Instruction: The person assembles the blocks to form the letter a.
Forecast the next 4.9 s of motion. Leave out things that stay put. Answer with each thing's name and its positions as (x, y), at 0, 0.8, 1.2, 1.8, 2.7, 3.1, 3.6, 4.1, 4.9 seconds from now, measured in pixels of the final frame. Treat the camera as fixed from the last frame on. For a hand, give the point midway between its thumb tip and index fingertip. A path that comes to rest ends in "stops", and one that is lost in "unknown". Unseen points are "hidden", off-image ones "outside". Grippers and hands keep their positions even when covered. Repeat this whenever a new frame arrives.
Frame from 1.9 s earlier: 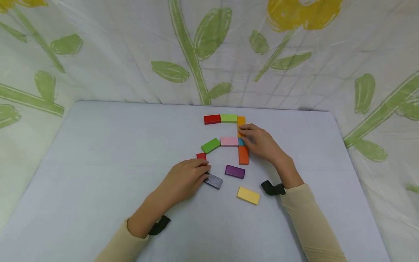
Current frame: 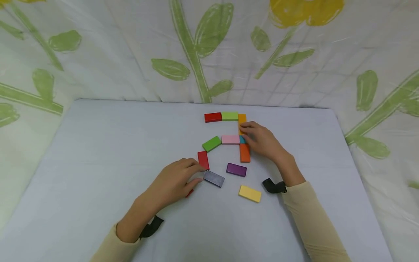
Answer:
small red square block: (189, 193) (189, 193) (190, 193) (202, 189) (228, 202) stops
left hand: (200, 177) (189, 195) (188, 195) (202, 191) (228, 205) (230, 204) (212, 185) (208, 182) (209, 187)

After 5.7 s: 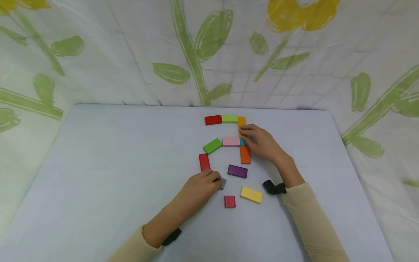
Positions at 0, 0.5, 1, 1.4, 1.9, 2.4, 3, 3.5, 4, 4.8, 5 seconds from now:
right hand: (239, 134) (238, 134) (237, 135) (239, 145) (234, 168) (230, 183) (231, 184) (231, 180) (232, 177) (229, 173) (230, 173)

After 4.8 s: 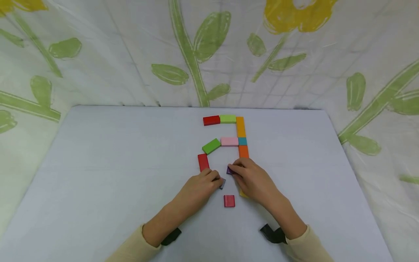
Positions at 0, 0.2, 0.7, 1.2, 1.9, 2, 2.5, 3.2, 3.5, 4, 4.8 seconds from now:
small red square block: (229, 201) (229, 201) (229, 201) (229, 201) (229, 201) (229, 201) (229, 201) (229, 201) (229, 201) (229, 201) (241, 178)
purple rectangular block: (236, 170) (236, 170) (242, 171) (252, 172) (256, 173) stops
right hand: (228, 173) (229, 173) (236, 174) (245, 173) (251, 175) (251, 175) (249, 176) (229, 203) (226, 207) (226, 206) (238, 184)

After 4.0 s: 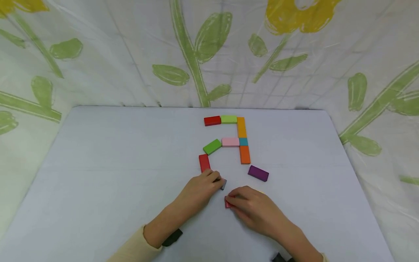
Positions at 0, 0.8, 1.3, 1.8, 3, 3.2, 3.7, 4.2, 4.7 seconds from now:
small red square block: (230, 202) (242, 178) (242, 171) stops
right hand: (227, 206) (239, 184) (240, 175) (241, 172) (242, 173) (243, 173) (243, 173) (244, 173) (244, 191)

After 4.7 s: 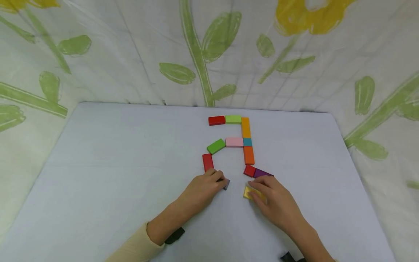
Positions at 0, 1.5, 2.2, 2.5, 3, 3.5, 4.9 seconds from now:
pale yellow rectangular block: (254, 194) (250, 195) (250, 195) (247, 190) (244, 185) (240, 184) (240, 183)
right hand: (247, 191) (243, 199) (251, 199) (247, 194) (245, 187) (240, 186) (239, 185)

